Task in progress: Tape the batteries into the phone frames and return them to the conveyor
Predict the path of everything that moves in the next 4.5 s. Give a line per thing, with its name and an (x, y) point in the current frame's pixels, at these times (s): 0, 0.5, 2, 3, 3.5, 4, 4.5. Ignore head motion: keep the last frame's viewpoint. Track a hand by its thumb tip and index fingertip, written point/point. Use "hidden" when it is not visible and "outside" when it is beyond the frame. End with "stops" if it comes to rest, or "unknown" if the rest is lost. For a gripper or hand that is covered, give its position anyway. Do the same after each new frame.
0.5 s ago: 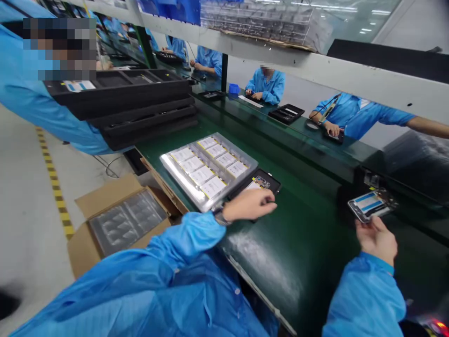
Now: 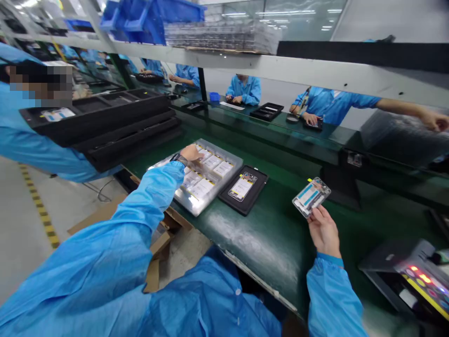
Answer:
phone frame with blue adhesive strips: (311, 197) (302, 203) (289, 203) (290, 213) (291, 217) stops
white battery with yellow edges: hidden (203, 152) (288, 203) (288, 215) (288, 220) stops
left hand: (206, 156)/(199, 156) (214, 145)/(204, 151) (289, 202)/(282, 197) (298, 207)/(292, 210) (298, 211)/(293, 212) (298, 212)/(293, 214) (295, 214)/(292, 215)
right hand: (312, 208)/(314, 203) (305, 213)/(305, 207) (294, 212)/(293, 207) (296, 211)/(293, 214) (299, 211)/(296, 213) stops

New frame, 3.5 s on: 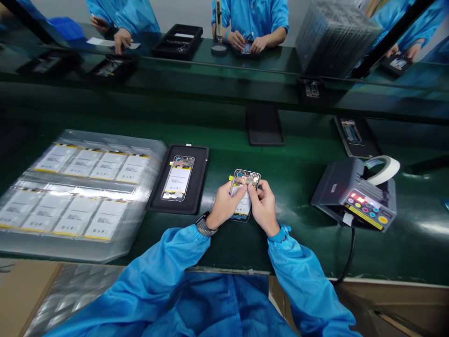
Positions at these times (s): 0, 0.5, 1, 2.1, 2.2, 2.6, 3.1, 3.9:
small piece of white tape: (347, 219) (347, 219) (347, 219) (347, 219) (347, 219) (347, 220) (287, 219) (253, 211)
right hand: (249, 186)/(249, 185) (250, 187)/(249, 185) (248, 189)/(250, 189) (353, 221)/(348, 227) (352, 220)/(348, 227) (347, 215)/(349, 225) (293, 221)/(294, 223) (251, 207)/(255, 211)

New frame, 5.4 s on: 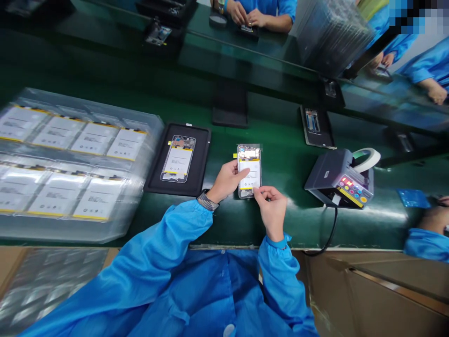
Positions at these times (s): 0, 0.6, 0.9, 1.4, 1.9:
phone frame with blue adhesive strips: (249, 170) (250, 170) (251, 171) (240, 158) (244, 125)
white battery with yellow edges: (249, 173) (250, 173) (251, 174) (240, 158) (242, 127)
left hand: (255, 170)/(251, 164) (254, 170)/(252, 165) (254, 171)/(252, 164) (245, 161)/(241, 154) (244, 130)/(236, 127)
right hand: (255, 187)/(256, 192) (250, 187)/(255, 188) (251, 183)/(253, 188) (242, 170)/(245, 172) (255, 157)/(249, 165)

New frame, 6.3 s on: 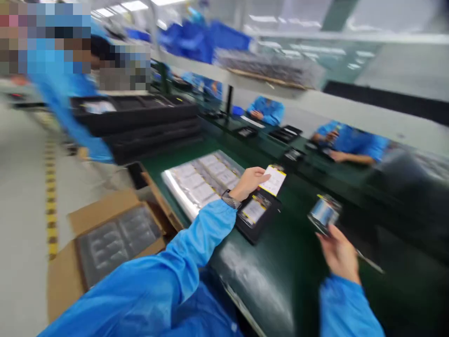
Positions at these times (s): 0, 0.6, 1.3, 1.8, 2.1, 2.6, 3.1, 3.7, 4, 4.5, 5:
phone frame with blue adhesive strips: (324, 213) (307, 239) (302, 238) (310, 255) (307, 256) (306, 258) (310, 264) (301, 250) (299, 250) (300, 250) (302, 245)
white battery with yellow edges: (273, 180) (305, 238) (300, 240) (307, 258) (304, 259) (303, 261) (307, 267) (300, 252) (299, 251) (299, 252) (301, 247)
left hand: (274, 177)/(271, 178) (311, 241)/(300, 234) (310, 243)/(301, 233) (319, 255)/(311, 253) (317, 254)/(308, 254) (315, 255)/(308, 257) (321, 260)/(310, 262) (312, 253)/(304, 245) (308, 251)/(303, 245) (310, 252)/(303, 245) (313, 248)/(304, 240)
right hand: (323, 212)/(319, 211) (314, 255)/(312, 253) (310, 254)/(307, 252) (319, 255)/(314, 259) (316, 255)/(312, 257) (316, 257)/(313, 260) (320, 259)/(318, 260) outside outside outside outside

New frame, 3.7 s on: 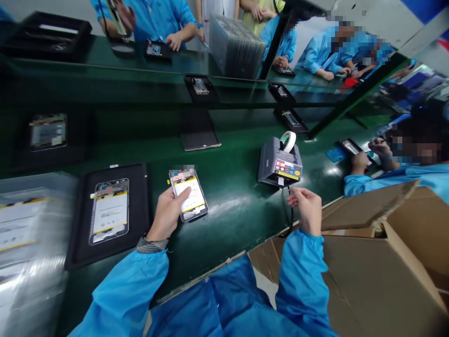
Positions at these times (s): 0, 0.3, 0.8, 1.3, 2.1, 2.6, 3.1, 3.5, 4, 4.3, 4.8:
phone frame with blue adhesive strips: (189, 194) (189, 193) (189, 193) (187, 190) (187, 187) (186, 186) (186, 186) (183, 185) (181, 185) (170, 182) (182, 169)
white battery with yellow edges: (189, 196) (190, 195) (190, 195) (188, 192) (189, 190) (188, 188) (187, 189) (186, 188) (182, 186) (171, 183) (183, 171)
small piece of white tape: (281, 182) (281, 182) (280, 183) (281, 183) (195, 206) (192, 206) (191, 206) (192, 203) hidden hidden hidden
left hand: (194, 188)/(190, 184) (193, 188)/(190, 184) (194, 188)/(190, 184) (190, 186)/(186, 181) (186, 185)/(184, 178) (185, 184)/(182, 177) (184, 184)/(182, 177) (182, 184)/(181, 177) (176, 183)/(177, 176) (169, 178)/(169, 172) (189, 165)/(185, 163)
right hand: (291, 188)/(291, 192) (283, 179)/(284, 186) (280, 179)/(282, 186) (280, 180)/(283, 186) (193, 203)/(200, 204) (191, 203)/(199, 205) (191, 203)/(199, 204) (193, 201)/(202, 192) (179, 195)/(195, 200) (169, 192)/(184, 195) (186, 178)/(189, 183)

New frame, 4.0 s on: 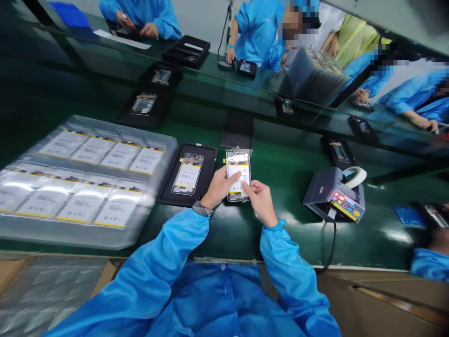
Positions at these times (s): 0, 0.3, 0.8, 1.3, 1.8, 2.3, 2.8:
phone frame with blue adhesive strips: (239, 175) (232, 170) (242, 163) (229, 125) (225, 127) stops
white battery with yellow edges: (239, 177) (232, 171) (241, 165) (228, 127) stops
left hand: (243, 172)/(240, 167) (240, 167)/(235, 162) (254, 162)/(247, 160) (237, 119)/(233, 120) (174, 128)/(166, 129) (97, 182)/(86, 179) (87, 175)/(75, 169)
right hand: (242, 182)/(248, 192) (238, 177)/(241, 184) (248, 171)/(244, 177) (244, 173)/(240, 180) (242, 179)/(240, 182) (240, 183)/(239, 184) (241, 184)/(239, 184)

